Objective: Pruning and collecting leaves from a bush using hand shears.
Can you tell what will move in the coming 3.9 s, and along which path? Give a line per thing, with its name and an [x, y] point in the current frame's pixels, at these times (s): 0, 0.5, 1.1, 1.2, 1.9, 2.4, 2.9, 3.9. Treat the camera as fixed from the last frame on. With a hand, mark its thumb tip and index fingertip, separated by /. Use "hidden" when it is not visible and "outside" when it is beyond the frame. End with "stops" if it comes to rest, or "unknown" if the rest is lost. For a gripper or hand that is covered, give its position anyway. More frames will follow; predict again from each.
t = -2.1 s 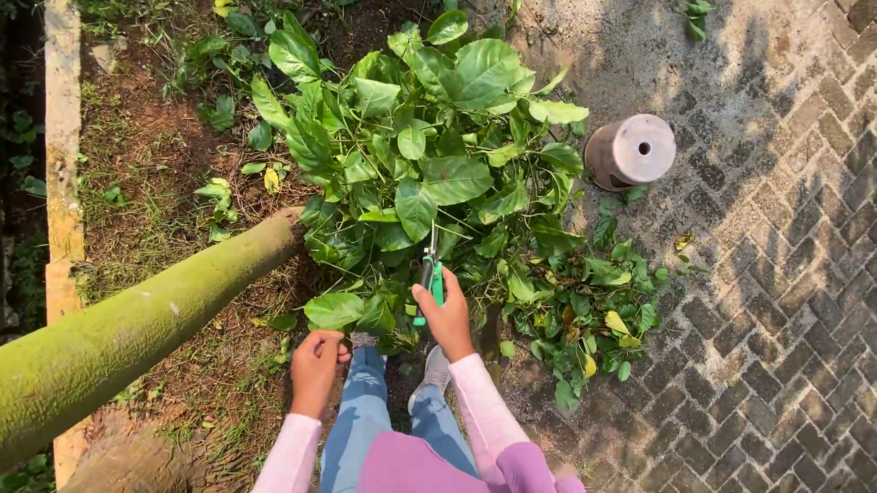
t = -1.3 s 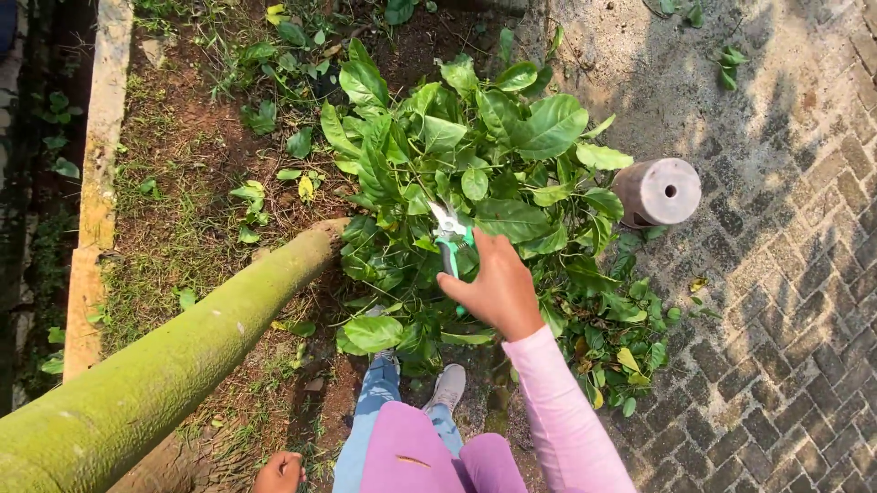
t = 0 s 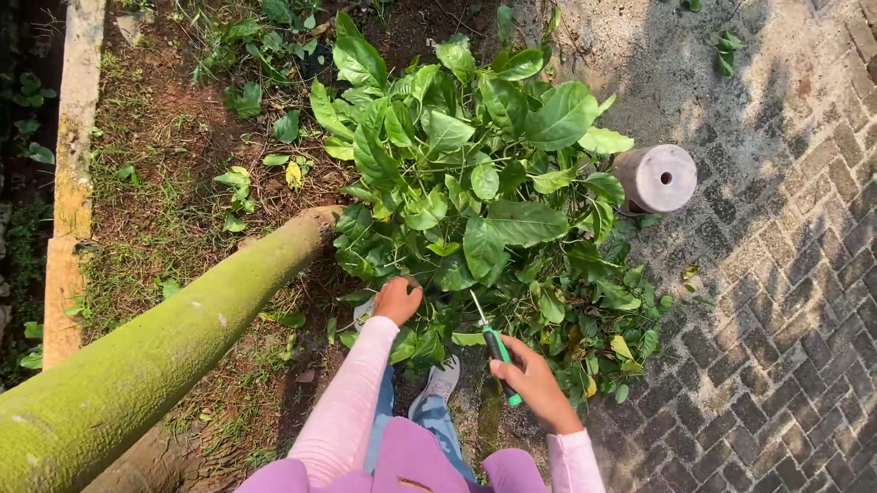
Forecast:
green-handled pruning shears: [496, 345] [517, 354] [544, 347] [552, 316] [531, 229] [858, 386] [748, 79] [462, 175]
left hand: [420, 289]/[414, 284] [380, 202]/[385, 211] [382, 228]/[391, 234] [408, 247]/[418, 237] [429, 338]/[429, 322] [458, 318]/[455, 308] [476, 84]/[471, 80] [436, 99]/[428, 107]
right hand: [497, 362]/[494, 334] [513, 372]/[513, 346] [542, 365]/[533, 341] [560, 339]/[532, 309] [571, 276]/[501, 218] [816, 478]/[763, 328] [766, 123]/[723, 75] [454, 216]/[490, 159]

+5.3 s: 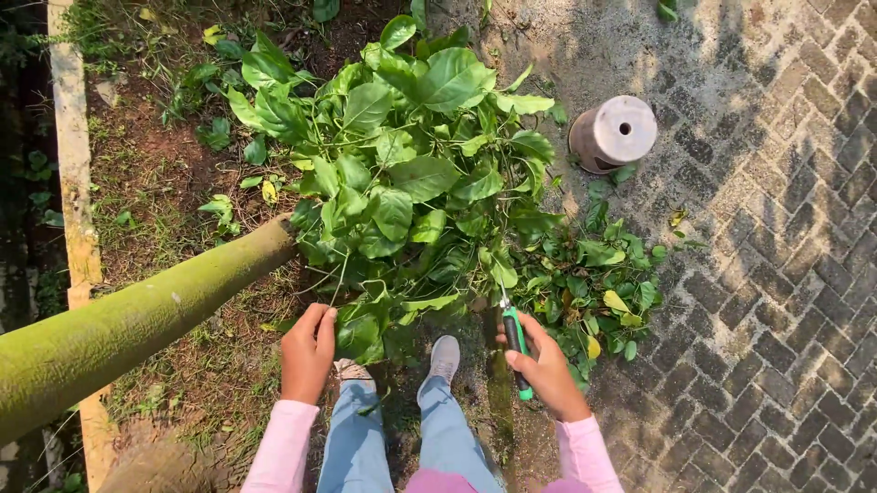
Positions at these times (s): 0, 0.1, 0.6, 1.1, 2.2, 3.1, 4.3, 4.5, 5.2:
green-handled pruning shears: [513, 326] [491, 318] [342, 335] [304, 344] [662, 413] [573, 371] [514, 288] [502, 300] [478, 312]
small leafy vine sprig: [359, 326] [344, 324] [299, 329] [275, 330] [541, 470] hidden hidden hidden hidden
bunch of leafy vine stems: hidden hidden hidden hidden hidden hidden [351, 328] [351, 328] [351, 301]
left hand: [331, 313]/[329, 316] [316, 303]/[314, 304] [281, 301]/[289, 309] [275, 323]/[274, 327] [555, 448]/[537, 443] [368, 352]/[361, 340] [412, 300]/[418, 297] [412, 312]/[418, 291] [417, 309]/[420, 290]
right hand: [506, 357]/[507, 313] [485, 357]/[493, 305] [349, 377]/[355, 310] [324, 388]/[320, 319] outside/[601, 378] [577, 383]/[563, 364] [520, 295]/[508, 285] [512, 307]/[495, 293] [490, 325]/[468, 303]

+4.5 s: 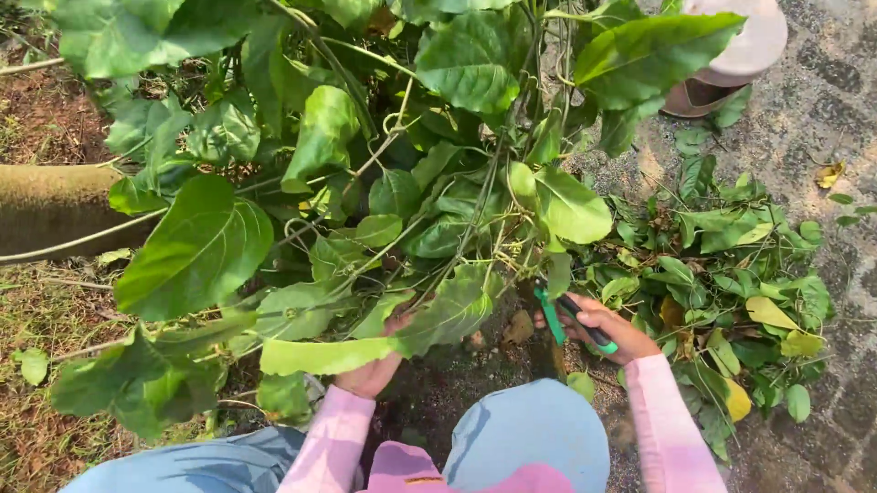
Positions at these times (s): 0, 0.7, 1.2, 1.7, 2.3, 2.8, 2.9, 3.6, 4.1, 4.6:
green-handled pruning shears: [559, 304] [514, 318] [548, 379] [512, 352] [471, 345] [470, 341] [481, 352] [456, 361] [429, 373] [413, 348]
bunch of leafy vine stems: [206, 363] [213, 294] [226, 302] [217, 306] [216, 304] [223, 305] [235, 309] [219, 321] [228, 319] [237, 325]
left hand: [383, 331]/[398, 293] [369, 309]/[379, 269] [321, 295]/[360, 273] [336, 300]/[378, 278] [330, 331]/[355, 309] [322, 317]/[332, 298] [314, 318]/[326, 303] [295, 320]/[288, 300] [281, 323]/[285, 305] [288, 320]/[307, 297]
right hand: [582, 315]/[545, 296] [545, 343]/[493, 305] [598, 429]/[523, 350] [539, 386]/[505, 336] [484, 365]/[451, 329] [485, 374]/[456, 329] [501, 375]/[461, 337] [478, 366]/[443, 356] [459, 385]/[423, 371] [436, 372]/[403, 339]

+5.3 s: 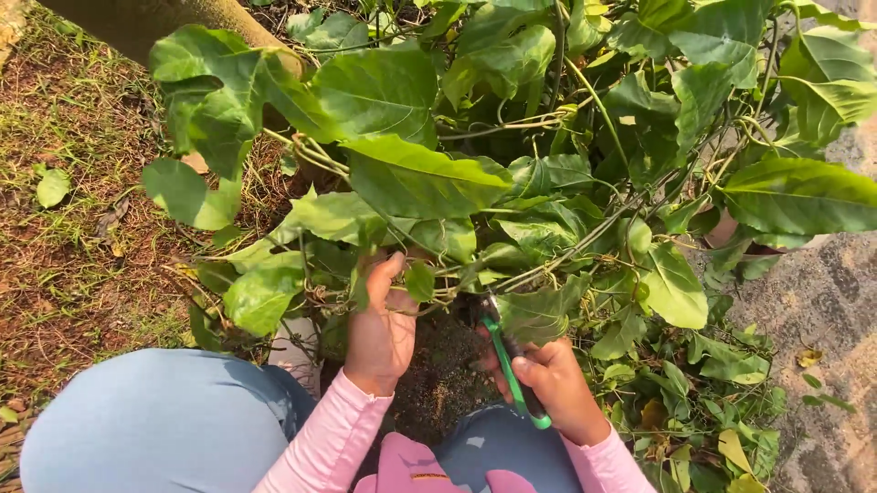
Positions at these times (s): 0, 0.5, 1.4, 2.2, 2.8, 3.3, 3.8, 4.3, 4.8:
green-handled pruning shears: [503, 349] [510, 368] [484, 327] [525, 418] [584, 426] [597, 274] [485, 272] [604, 308] [586, 390]
bunch of leafy vine stems: [329, 244] [329, 244] [328, 268] [316, 254] [358, 302] [388, 326] [388, 326] [369, 338] [358, 323]
left hand: [385, 264]/[394, 250] [365, 266]/[383, 248] [344, 279]/[385, 253] [304, 266]/[337, 257] [362, 328]/[373, 332] [424, 250]/[403, 227] [438, 249]/[451, 252] [385, 274]/[387, 286] [391, 324]/[391, 277]
right hand: [511, 363]/[488, 331] [545, 389]/[481, 355] [504, 352]/[473, 324] [556, 450]/[512, 399] [636, 463]/[582, 408] [612, 313]/[578, 262] [493, 302]/[492, 262] [623, 362]/[589, 285] [595, 414]/[585, 383]

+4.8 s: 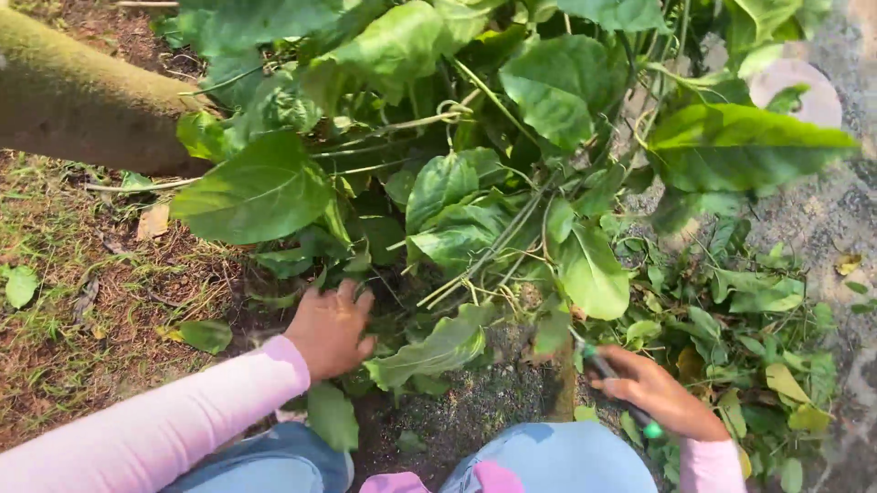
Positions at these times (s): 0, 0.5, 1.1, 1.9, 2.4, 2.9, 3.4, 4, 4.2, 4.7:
green-handled pruning shears: [596, 362] [550, 359] [528, 347] [524, 376] [687, 410] [755, 420] [444, 290] [395, 253] [408, 253] [425, 329]
bunch of leafy vine stems: [336, 349] [362, 304] [401, 338] [331, 335] [527, 403] [657, 385] hidden hidden hidden hidden
left hand: [374, 341]/[364, 292] [467, 300]/[462, 266] [472, 326]/[473, 328] [368, 336]/[356, 298] [537, 355]/[532, 343] [629, 453]/[634, 421] [363, 241]/[363, 207] [427, 263]/[433, 265] [421, 274]/[425, 275] [436, 339]/[441, 329]
right hand: [610, 386]/[596, 354] [545, 385]/[549, 341] [527, 381]/[527, 347] [522, 399]/[519, 372] [686, 434]/[685, 402] [693, 440]/[680, 401] [446, 336]/[462, 266] [392, 286]/[407, 231] [408, 296]/[430, 263] [437, 364]/[424, 312]

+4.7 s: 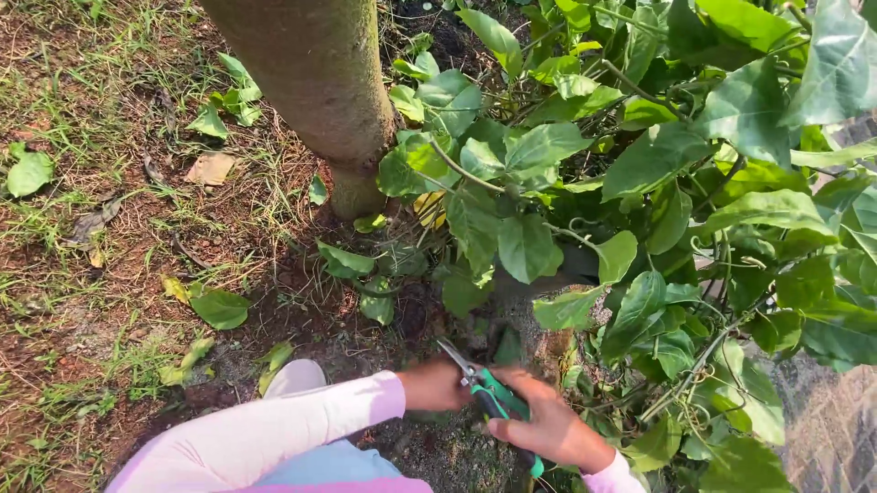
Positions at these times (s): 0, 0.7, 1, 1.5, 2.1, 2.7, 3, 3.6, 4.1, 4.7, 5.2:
green-handled pruning shears: [489, 390] [532, 315] [511, 296] [539, 312] [535, 316] [528, 320] [525, 323] [504, 300] [488, 283] [499, 285] [482, 267]
left hand: [474, 399]/[477, 389] [458, 211]/[414, 166] [410, 198]/[430, 198] [447, 229]/[451, 244] [448, 231]/[455, 228] [434, 232]/[433, 219] [436, 241]/[437, 245] [422, 266]/[430, 259] [419, 265]/[425, 257] [423, 263]/[426, 276] [416, 258]/[429, 266]
right hand: [498, 430]/[488, 373] [550, 321]/[518, 308] [513, 279]/[497, 281] [536, 293]/[528, 296] [488, 262]/[496, 257] [476, 264]/[491, 245] [478, 260]/[477, 240] [451, 254]/[459, 226] [474, 294]/[492, 265] [462, 258]/[461, 239] [474, 277]/[489, 264]

